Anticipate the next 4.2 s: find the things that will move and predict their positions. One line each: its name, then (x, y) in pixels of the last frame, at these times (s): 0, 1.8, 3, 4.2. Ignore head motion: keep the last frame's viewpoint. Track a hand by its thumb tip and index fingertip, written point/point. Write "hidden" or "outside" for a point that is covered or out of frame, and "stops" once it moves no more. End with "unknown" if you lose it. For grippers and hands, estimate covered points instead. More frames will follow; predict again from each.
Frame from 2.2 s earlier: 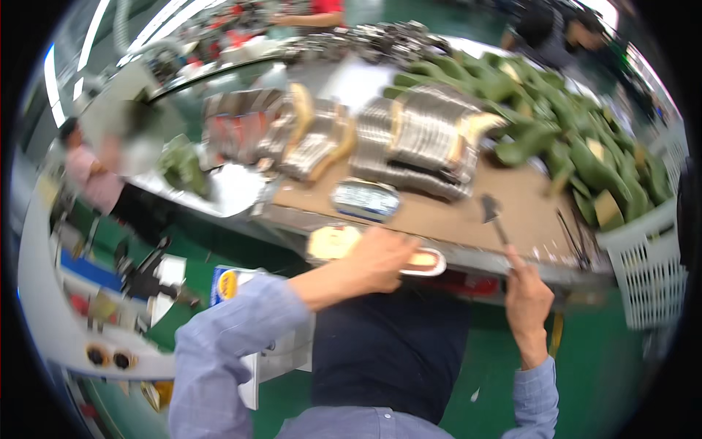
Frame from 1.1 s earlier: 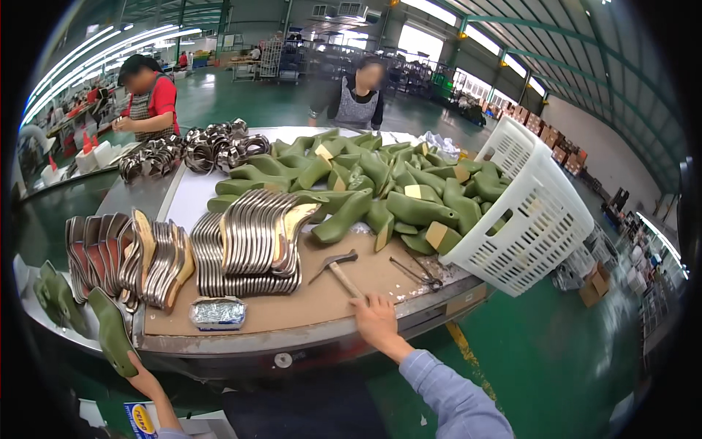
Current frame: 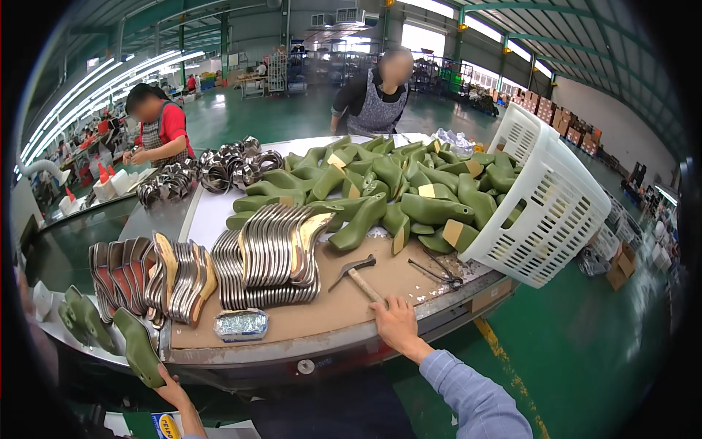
hammer with wooden handle: (364, 285) (364, 284) (344, 295) (327, 291)
green shoe last with attached insole: (138, 347) (139, 348) (136, 344) (72, 312)
left hand: (157, 365)/(148, 367) (158, 366)/(152, 368) (136, 359)/(143, 364) (78, 324)/(67, 331)
right hand: (379, 312)/(374, 306) (378, 313)/(373, 306) (388, 306)/(384, 300) (395, 307)/(392, 298)

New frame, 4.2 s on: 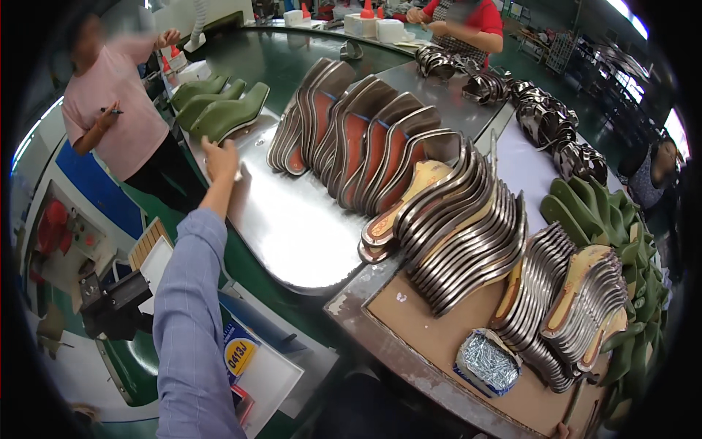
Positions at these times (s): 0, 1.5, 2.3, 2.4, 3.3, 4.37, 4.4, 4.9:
green shoe last with attached insole: (230, 114) hidden (216, 110) stops
green shoe last: hidden (622, 354) outside outside outside (451, 438) (453, 438) outside
yellow and red-brown insole: hidden (325, 362) (475, 427) outside (488, 434) (459, 417) stops
left hand: (226, 134)/(202, 131) (330, 401)/(334, 373) (458, 415)/(480, 422) outside (437, 416)/(450, 392) (486, 343)/(482, 330) (488, 343)/(483, 330) (526, 429)/(523, 422)
right hand: (555, 434)/(562, 424) (607, 361)/(621, 369) unknown

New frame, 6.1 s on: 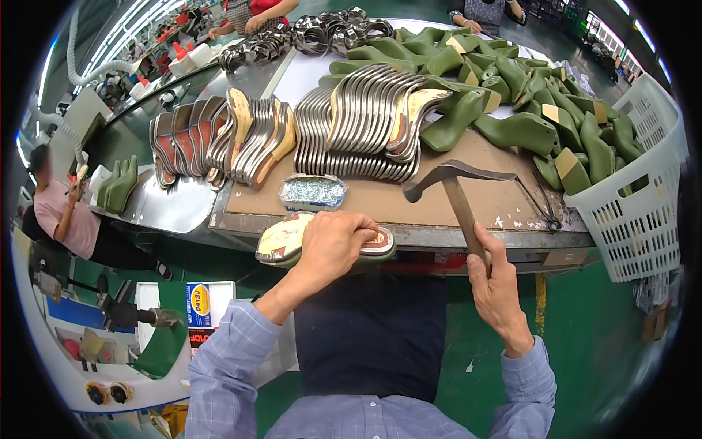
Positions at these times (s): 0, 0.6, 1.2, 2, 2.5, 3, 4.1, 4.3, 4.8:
hammer with wooden handle: (463, 214) (426, 227) (458, 242) (411, 240) (416, 249) (474, 188) (474, 179) (485, 188) (482, 187)
green shoe last: (327, 255) (327, 255) (329, 256) (327, 256) (332, 259) (256, 182) (140, 195) (140, 187) (139, 189)
left hand: (374, 234)/(370, 231) (380, 240)/(374, 233) (364, 263)/(351, 229) (365, 261)/(349, 229) (368, 265)/(352, 232) (257, 171)/(239, 139) (152, 200)/(151, 201) (146, 196)/(138, 208) (137, 206)/(135, 215)
right hand: (470, 261)/(475, 227) (459, 277)/(456, 238) (460, 294)/(468, 258) (439, 288)/(439, 255) (439, 293)/(437, 266) (486, 222)/(486, 200) (494, 201)/(508, 180) (499, 215)/(511, 200) (496, 214)/(510, 203)

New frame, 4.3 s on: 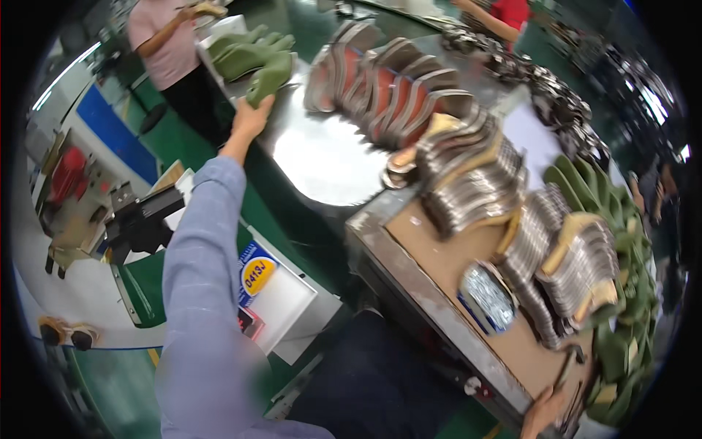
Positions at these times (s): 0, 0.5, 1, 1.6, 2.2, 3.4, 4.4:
green shoe last: (598, 311) (598, 311) (598, 311) (598, 311) (598, 311) (598, 311) (589, 396)
yellow and red-brown insole: hidden hidden hidden hidden hidden (610, 223) (413, 368)
left hand: (271, 96)/(250, 97) (250, 95)/(240, 101) (454, 225)/(461, 208) (427, 254)/(434, 242) (563, 299)/(577, 280) (616, 217)/(622, 220) (406, 377)/(420, 369)
right hand: (548, 391)/(563, 386) (548, 391)/(563, 391) (548, 384)/(566, 375) (542, 383)/(562, 374) (541, 384)/(563, 377) (539, 379)/(560, 373) (559, 410)/(589, 376)

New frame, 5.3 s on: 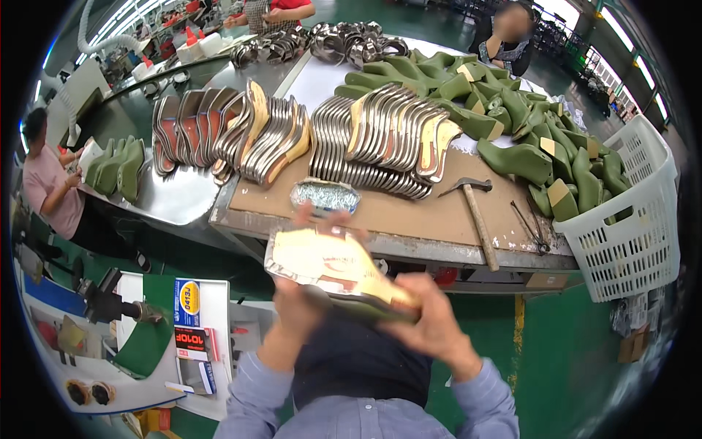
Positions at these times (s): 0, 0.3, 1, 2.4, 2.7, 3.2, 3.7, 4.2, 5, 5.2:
hammer with wooden handle: (477, 217) (477, 217) (477, 217) (477, 217) (477, 217) (475, 211) (480, 244) (438, 261) (467, 266) (556, 252)
green shoe last: (356, 304) (339, 268) (319, 267) (334, 271) (333, 267) (341, 269) stops
yellow and red-brown insole: (338, 269) (335, 248) (320, 251) (330, 257) (329, 254) (341, 257) stops
left hand: (275, 271)/(315, 202) (275, 237)/(279, 217) (257, 240)/(273, 224) (338, 193)/(342, 184) (374, 239)/(376, 232) (385, 250)/(377, 246) (383, 256)/(379, 250) (391, 260)/(383, 248) (361, 280)/(372, 247) (363, 281)/(374, 247)
right hand: (382, 323)/(400, 280) (387, 272)/(386, 234) (376, 269)/(374, 231) (380, 276)/(378, 243) (378, 276)/(378, 239) (477, 241)/(484, 219) (482, 282)/(490, 255) (461, 304)/(465, 270) (476, 310)/(487, 277) (508, 309)/(529, 275)

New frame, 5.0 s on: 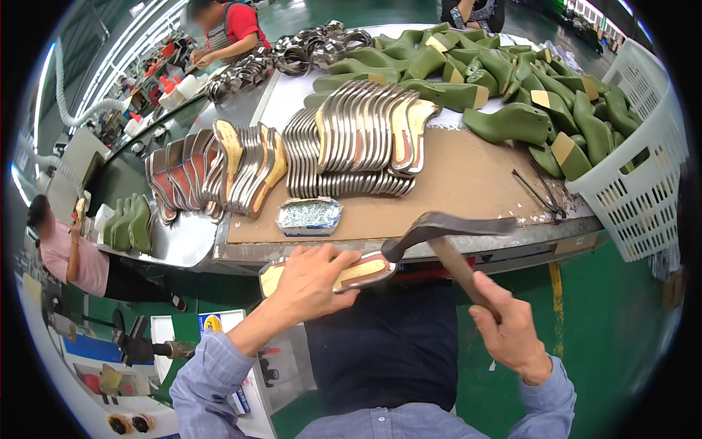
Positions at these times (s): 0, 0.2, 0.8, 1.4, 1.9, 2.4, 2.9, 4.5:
hammer with wooden handle: (455, 263) (554, 233) (418, 258) (455, 260) (436, 263) (481, 183) (487, 183) (494, 183)
green shoe last: (328, 282) (329, 283) (326, 283) (330, 282) (327, 281) (331, 277) (146, 232) (143, 235)
left hand: (352, 292)/(356, 258) (355, 292)/(358, 257) (356, 291)/(358, 256) (358, 290)/(360, 255) (355, 289)/(355, 256) (355, 280)/(362, 256) (141, 246)/(139, 241) (164, 204)/(163, 213)
right hand: (474, 310)/(479, 273) (503, 311)/(521, 268) (459, 301)/(458, 265) (463, 308)/(461, 277) (452, 309)/(449, 278) (495, 214)/(490, 198) (498, 212)/(498, 199) (506, 218)/(503, 203)

